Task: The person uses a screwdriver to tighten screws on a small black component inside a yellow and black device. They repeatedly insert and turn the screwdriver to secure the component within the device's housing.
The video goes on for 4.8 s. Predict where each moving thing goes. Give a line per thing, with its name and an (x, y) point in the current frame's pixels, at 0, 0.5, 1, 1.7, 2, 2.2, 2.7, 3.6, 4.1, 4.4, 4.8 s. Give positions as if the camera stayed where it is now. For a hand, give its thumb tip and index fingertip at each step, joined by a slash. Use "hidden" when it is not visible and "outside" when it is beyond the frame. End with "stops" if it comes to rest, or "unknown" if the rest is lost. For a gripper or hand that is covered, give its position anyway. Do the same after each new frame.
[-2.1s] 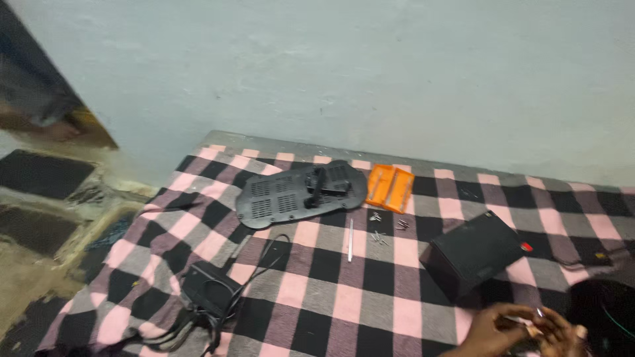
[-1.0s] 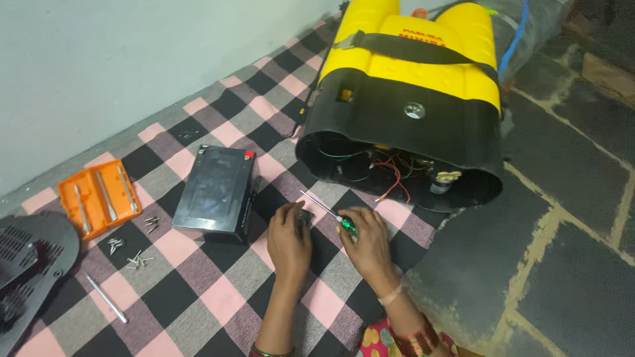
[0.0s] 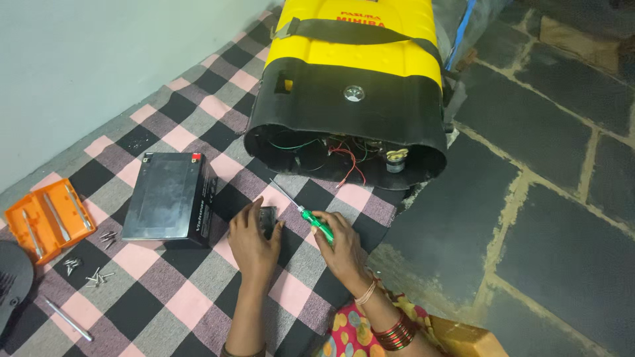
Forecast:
green-handled screwdriver: (306, 213) (296, 200) stops
small black square pump component: (266, 219) (262, 209) (293, 214) (313, 207) (310, 207) (308, 208) (307, 205) (298, 210) (306, 214) (300, 205) (298, 206)
left hand: (283, 224)/(259, 199) (284, 217)/(246, 192) (310, 232)/(272, 190) (314, 230)/(295, 202) (312, 230)/(294, 203) (312, 230)/(293, 201) (300, 222)/(292, 206) (308, 226)/(285, 195) (301, 224)/(297, 212) (296, 222)/(292, 215) (289, 218)/(287, 213)
right hand: (314, 228)/(315, 213) (299, 212)/(303, 195) (305, 220)/(299, 200) (323, 217)/(314, 190) (315, 220)/(312, 190) (311, 222)/(310, 192) (316, 214)/(316, 189) (308, 218)/(308, 197) (311, 212)/(313, 208) (312, 213)/(313, 196) (309, 216)/(309, 200)

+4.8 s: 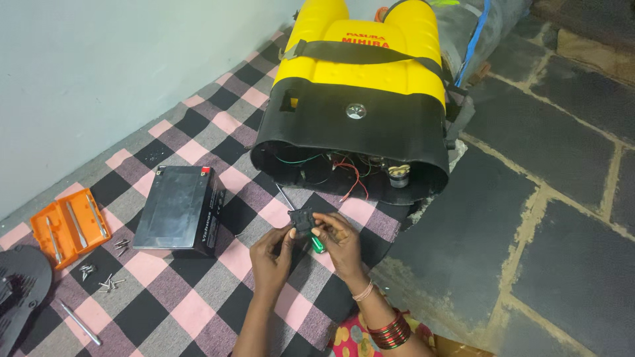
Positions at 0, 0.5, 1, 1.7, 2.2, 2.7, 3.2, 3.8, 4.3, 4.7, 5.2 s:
small black square pump component: (303, 221) (357, 202) (405, 179) (405, 176) (405, 175) (402, 177) stops
left hand: (293, 233)/(292, 228) (345, 211)/(342, 205) (394, 184)/(392, 177) (393, 183)/(390, 176) (397, 182)/(389, 173) (395, 181)/(389, 173) (395, 183)/(388, 173) (393, 183)/(388, 174) (401, 176)/(381, 161) (397, 179)/(382, 162) (397, 177)/(381, 154)
right hand: (313, 232)/(313, 215) (366, 214)/(368, 204) (412, 190)/(417, 184) (414, 184)/(416, 178) (416, 181)/(424, 173) (412, 183)/(422, 173) (410, 177)/(420, 166) (408, 176)/(414, 167) (410, 177)/(417, 169) (409, 178)/(418, 168) (409, 177)/(422, 167)

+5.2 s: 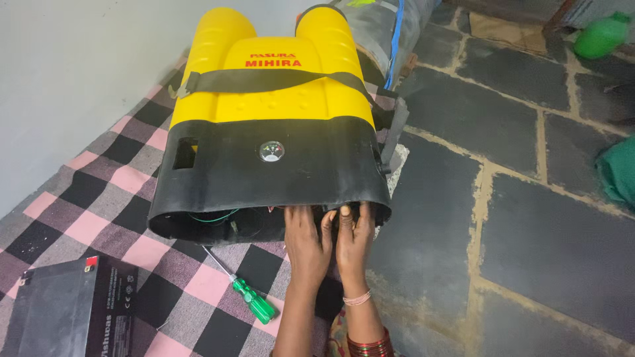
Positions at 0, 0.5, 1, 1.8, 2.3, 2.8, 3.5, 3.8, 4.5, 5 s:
small black square pump component: (331, 208) (334, 208) (335, 208) (345, 205) stops
left hand: (329, 214)/(306, 192) (331, 211)/(319, 198) (331, 210)/(315, 195) (339, 209)/(320, 192) (339, 208)/(323, 194) (337, 209)/(326, 195) (343, 216)/(322, 195) (340, 213)/(322, 196) (336, 213)/(319, 196) (332, 215)/(319, 193)
right hand: (344, 208)/(358, 190) (344, 205)/(352, 193) (346, 207)/(350, 194) (388, 207)/(401, 194) (363, 212)/(368, 196) (358, 202)/(360, 187) (369, 209)/(369, 194) (363, 207)/(366, 191) (358, 204)/(363, 188) (352, 205)/(362, 186)

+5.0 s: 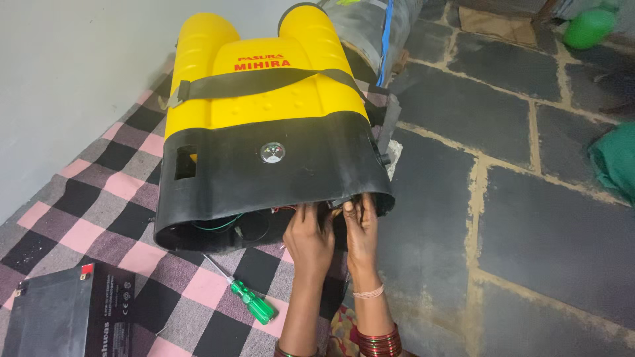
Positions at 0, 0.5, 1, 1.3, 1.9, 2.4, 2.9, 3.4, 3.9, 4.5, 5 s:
green-handled screwdriver: (238, 287) (238, 287) (238, 287) (238, 287) (238, 287) (238, 287) (238, 287) (238, 287) (232, 287) (206, 293) (220, 275)
left hand: (329, 216)/(315, 194) (331, 217)/(317, 196) (333, 216)/(318, 196) (333, 215)/(318, 196) (337, 210)/(320, 202) (340, 210)/(323, 203) (319, 223)/(306, 206) (198, 295)/(190, 278) outside outside (166, 344)/(159, 324)
right hand: (348, 205)/(357, 185) (350, 205)/(361, 185) (346, 205)/(355, 185) (346, 203)/(357, 184) (354, 200)/(357, 185) (355, 202)/(358, 185) (371, 224)/(362, 209) (248, 298)/(249, 282) (235, 320)/(238, 291) (211, 318)/(212, 298) (228, 299)/(225, 285)

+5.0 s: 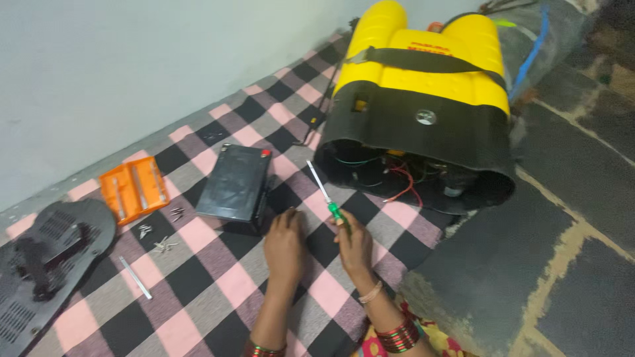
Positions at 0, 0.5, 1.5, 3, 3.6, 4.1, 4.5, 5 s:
green-handled screwdriver: (332, 206) (330, 210) (331, 212) (333, 235) (314, 233) (309, 240) stops
small metal screw: hidden hidden hidden (300, 218) (261, 201) (248, 203) stops
left hand: (298, 228)/(299, 212) (290, 231)/(297, 218) (292, 233)/(292, 226) (299, 221)/(295, 217) (255, 208)/(261, 201) (246, 208)/(253, 201) (248, 208)/(255, 203) (254, 207)/(262, 202)
right hand: (340, 223)/(338, 213) (340, 224)/(340, 214) (341, 228)/(340, 216) (333, 240)/(331, 231) (318, 247)/(319, 236) (313, 253)/(314, 241) stops

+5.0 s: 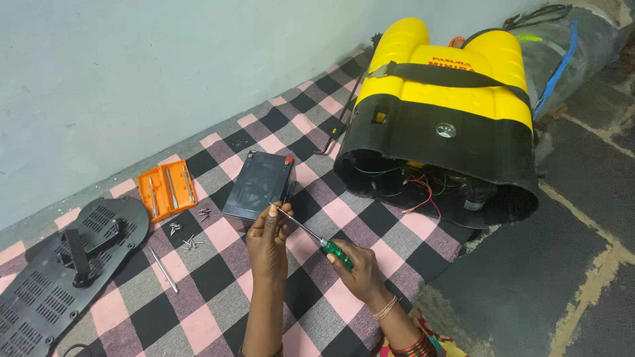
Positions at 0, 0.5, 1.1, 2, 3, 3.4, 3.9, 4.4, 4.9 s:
green-handled screwdriver: (325, 244) (335, 242) (440, 257) (488, 278) (492, 276) (492, 274) (496, 270) (492, 270) (499, 271)
small metal screw: (272, 204) (280, 202) (403, 197) (489, 203) stops
left hand: (273, 210)/(280, 206) (281, 208)/(288, 204) (400, 198)/(406, 197) (487, 207)/(491, 212) (492, 204)/(496, 209) (488, 205)/(493, 207) (492, 206)/(497, 205) stops
right hand: (329, 256)/(330, 245) (338, 254)/(343, 241) (448, 275)/(450, 269) (487, 297)/(477, 287) (491, 292)/(480, 289) (493, 290)/(480, 282) (509, 287)/(479, 277) (490, 289)/(490, 280) (513, 288)/(488, 275)

